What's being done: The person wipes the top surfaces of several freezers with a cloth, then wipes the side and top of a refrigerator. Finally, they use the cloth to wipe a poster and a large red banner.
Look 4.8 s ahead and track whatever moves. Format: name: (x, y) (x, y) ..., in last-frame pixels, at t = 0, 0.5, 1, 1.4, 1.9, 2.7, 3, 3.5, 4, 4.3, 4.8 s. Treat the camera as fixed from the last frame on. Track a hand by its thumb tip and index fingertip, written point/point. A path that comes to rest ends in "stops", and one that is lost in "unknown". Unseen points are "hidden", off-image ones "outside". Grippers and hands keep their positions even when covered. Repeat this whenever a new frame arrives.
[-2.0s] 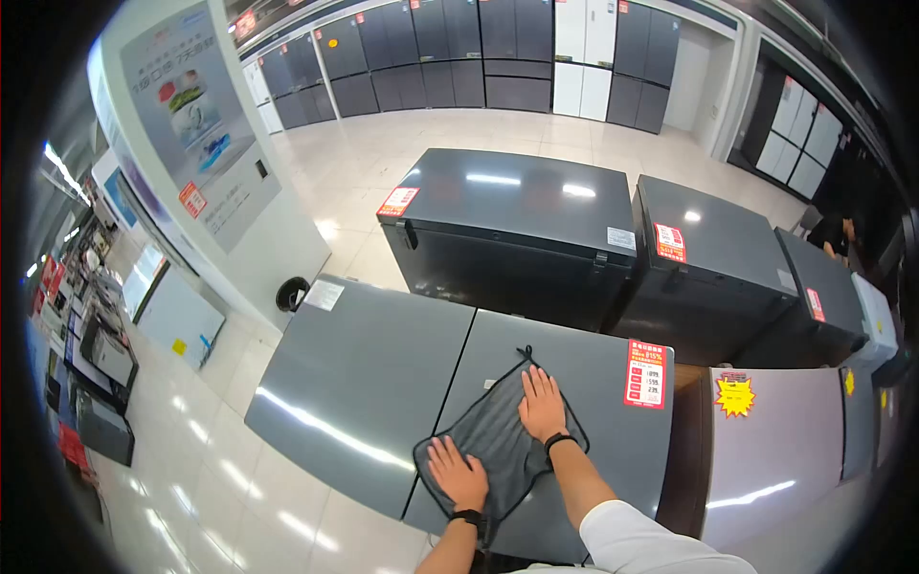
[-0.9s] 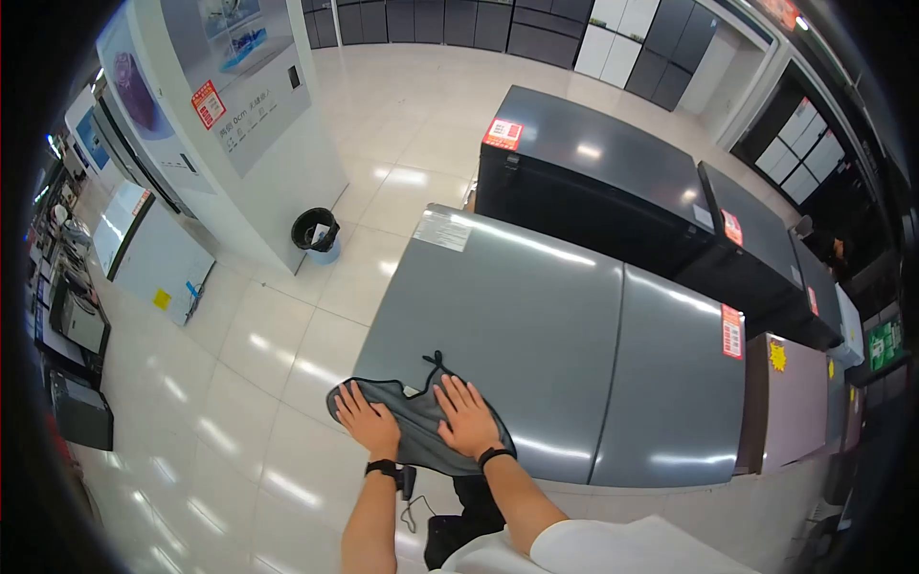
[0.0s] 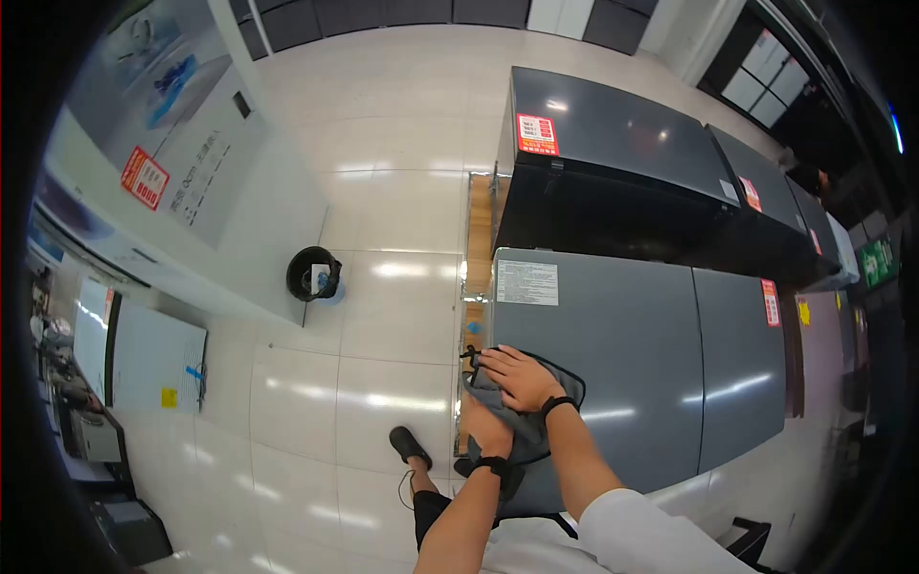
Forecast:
gray cleaning cloth with black trim: (517, 412) (507, 395) (514, 372) (515, 363) (515, 336) (527, 303) (528, 298) (529, 300) (530, 295) (532, 295) (518, 370)
left hand: (505, 396)/(480, 384) (506, 378)/(484, 365) (510, 363)/(492, 344) (509, 353)/(490, 335) (505, 324)/(489, 309) (510, 267)/(495, 245) (512, 262)/(500, 235) (512, 263)/(510, 235) (520, 261)/(521, 235) (524, 265)/(524, 234) (515, 336)/(525, 307)
right hand: (502, 393)/(484, 368) (502, 381)/(488, 354) (506, 364)/(491, 341) (507, 360)/(493, 338) (521, 330)/(523, 309) (536, 304)/(545, 290) (536, 302)/(545, 289) (537, 298)/(545, 287) (539, 296)/(548, 287) (540, 294)/(551, 286) (529, 370)/(543, 360)

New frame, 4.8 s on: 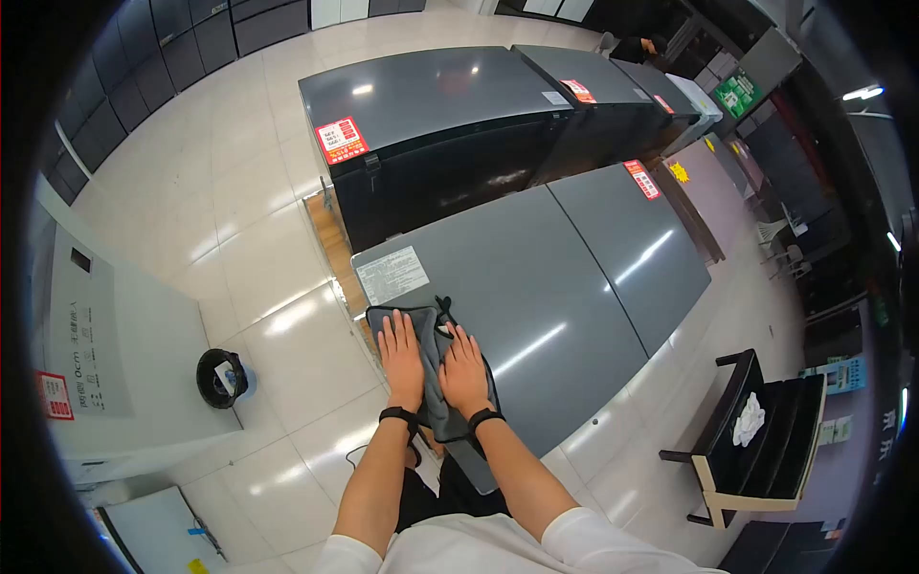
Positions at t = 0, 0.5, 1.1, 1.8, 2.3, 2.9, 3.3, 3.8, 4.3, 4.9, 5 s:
gray cleaning cloth with black trim: (432, 370) (483, 455) (455, 435) (369, 306) (343, 255) (330, 128) (336, 132) (359, 122) (434, 104) (452, 101) (436, 104)
left hand: (411, 343)/(404, 313) (468, 444)/(464, 415) (461, 445)/(480, 420) (360, 307)/(376, 277) (334, 246)/(345, 235) (335, 122)/(342, 98) (338, 138)/(350, 120) (371, 128)/(389, 117) (448, 113)/(463, 108) (465, 110)/(478, 105) (450, 114)/(465, 109)
right hand: (441, 365)/(448, 348) (495, 464)/(499, 456) (463, 465)/(488, 452) (362, 324)/(384, 302) (340, 263)/(351, 252) (330, 150)/(359, 138) (327, 149)/(350, 141) (364, 131)/(384, 127) (445, 109)/(461, 108) (463, 108)/(477, 106) (447, 113)/(461, 110)

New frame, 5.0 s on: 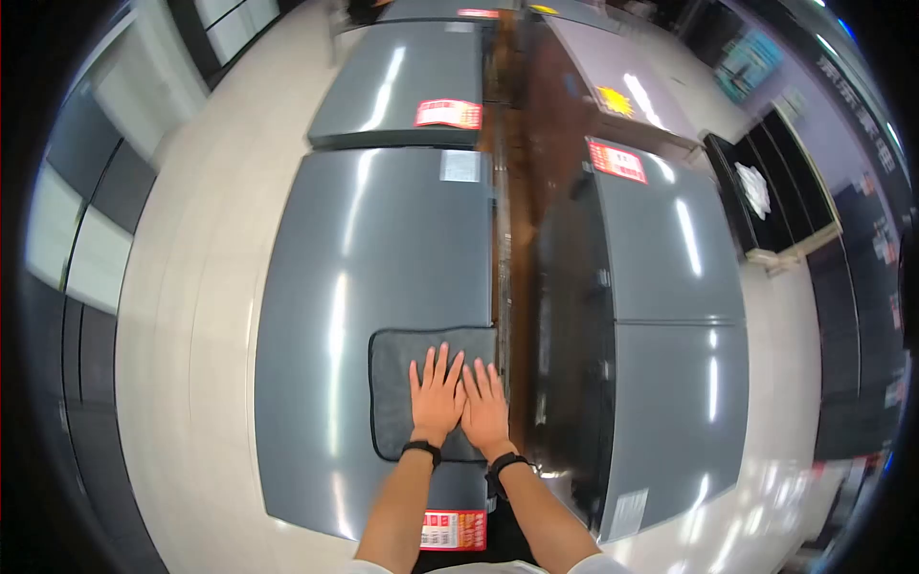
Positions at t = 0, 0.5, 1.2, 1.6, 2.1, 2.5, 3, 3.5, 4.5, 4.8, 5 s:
gray cleaning cloth with black trim: (435, 395) (424, 502) (313, 506) (314, 516) (294, 500) (293, 490) (299, 495) (351, 506) (365, 508) (362, 508) (325, 490)
left hand: (461, 383)/(460, 354) (441, 507)/(447, 484) (304, 515)/(299, 497) (298, 530)/(295, 511) (274, 512)/(280, 497) (265, 492)/(278, 482) (296, 504)/(317, 504) (350, 512)/(379, 511) (358, 516)/(388, 518) (364, 524)/(393, 526) (318, 503)/(345, 511)
right hand: (464, 393)/(465, 365) (442, 513)/(450, 492) (305, 524)/(302, 507) (301, 531)/(300, 516) (285, 504)/(303, 501) (269, 487)/(289, 491) (302, 501)/(330, 522) (358, 512)/(391, 532) (363, 518)/(394, 531) (366, 520)/(394, 535) (323, 502)/(349, 523)

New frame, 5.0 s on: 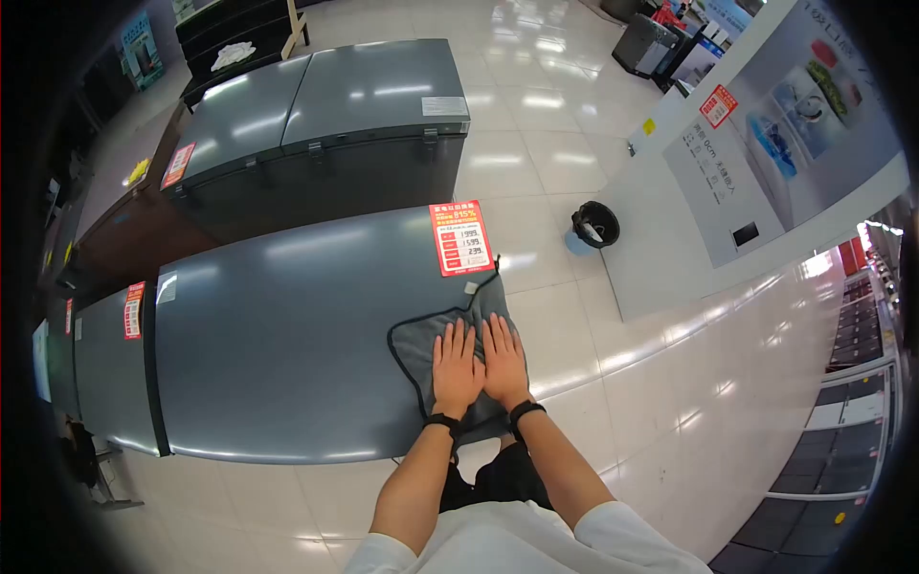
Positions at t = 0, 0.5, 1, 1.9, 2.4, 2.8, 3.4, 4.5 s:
gray cleaning cloth with black trim: (457, 356) (421, 404) (385, 414) (483, 413) (369, 426) (250, 443) (389, 428) (242, 435)
left hand: (477, 360)/(471, 328) (397, 417)/(390, 386) (353, 440)/(337, 414) (515, 424)/(514, 392) (340, 426)/(341, 407) (229, 444)/(218, 419) (369, 433)/(351, 400) (223, 428)/(204, 406)
right hand: (475, 356)/(486, 321) (400, 415)/(416, 381) (362, 447)/(360, 414) (528, 427)/(530, 394) (402, 440)/(394, 412) (271, 466)/(256, 440) (423, 440)/(414, 412) (265, 431)/(249, 405)

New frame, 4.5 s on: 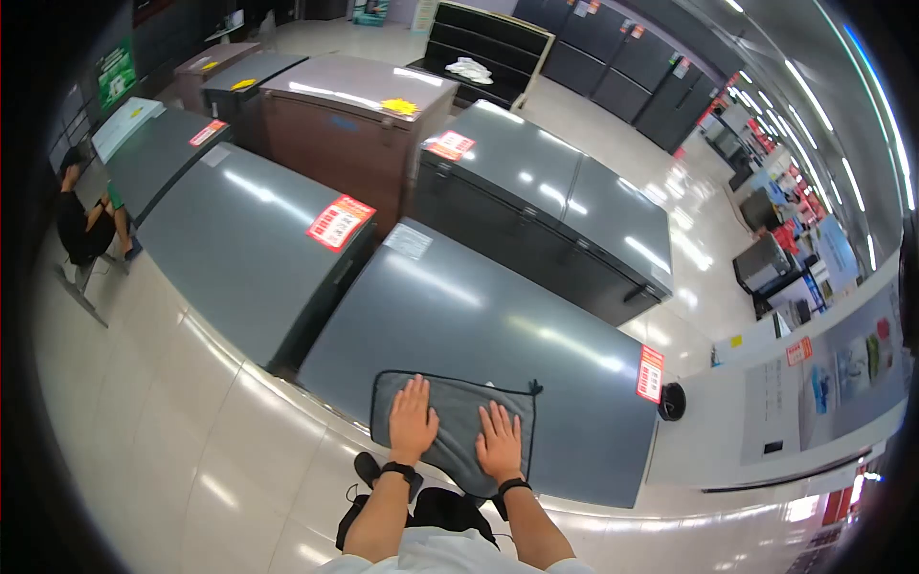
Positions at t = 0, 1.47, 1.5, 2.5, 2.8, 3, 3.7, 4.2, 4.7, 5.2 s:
gray cleaning cloth with black trim: (454, 428) (401, 273) (402, 271) (385, 314) (377, 381) (379, 376) (470, 326) (522, 298) (518, 331) (476, 439)
left hand: (433, 411)/(424, 381) (389, 263)/(383, 237) (389, 261)/(384, 236) (396, 304)/(404, 277) (379, 382)/(390, 355) (386, 376)/(392, 345) (475, 325)/(468, 298) (529, 281)/(524, 269) (522, 318)/(527, 297) (488, 429)/(496, 403)
right hand: (480, 436)/(483, 408) (405, 267)/(414, 245) (405, 266)/(415, 244) (394, 335)/(410, 316) (391, 412)/(405, 391) (404, 397)/(405, 380) (486, 333)/(480, 310) (540, 288)/(541, 276) (535, 331)/(547, 311) (496, 445)/(517, 425)

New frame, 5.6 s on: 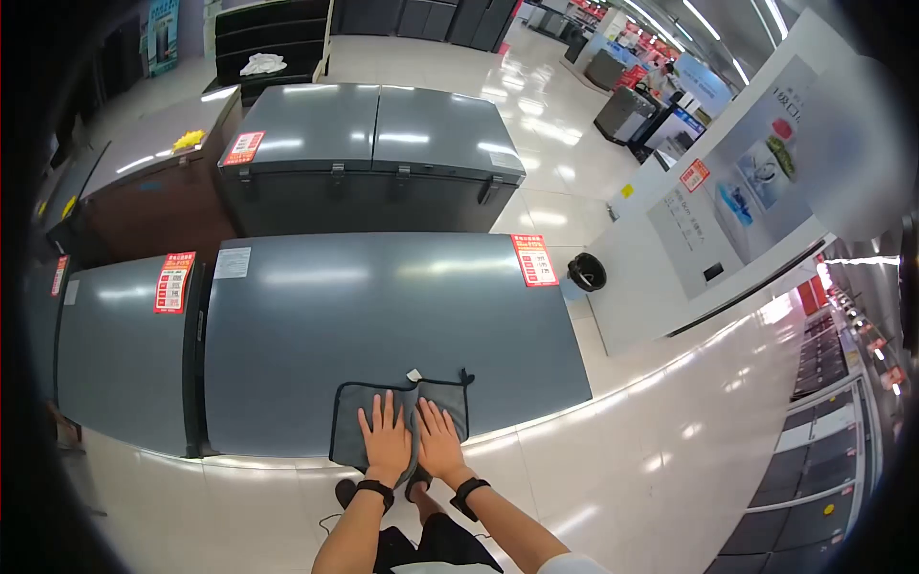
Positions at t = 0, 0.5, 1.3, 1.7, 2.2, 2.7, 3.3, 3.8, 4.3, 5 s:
gray cleaning cloth with black trim: (401, 429) (463, 398) (489, 287) (493, 276) (496, 320) (490, 329) (479, 276) (475, 257) (485, 275) (559, 386)
left hand: (406, 431)/(398, 407) (464, 391)/(456, 365) (488, 277)/(477, 254) (484, 263)/(476, 243) (482, 308)/(469, 288) (477, 327)/(459, 306) (468, 271)/(454, 252) (474, 242)/(464, 227) (483, 265)/(470, 244) (552, 381)/(538, 359)
right hand: (417, 438)/(416, 408) (479, 395)/(478, 369) (505, 280)/(510, 257) (505, 265)/(508, 245) (503, 308)/(510, 283) (499, 313)/(498, 284) (489, 266)/(492, 240) (488, 242)/(491, 224) (496, 259)/(505, 237) (570, 383)/(576, 358)

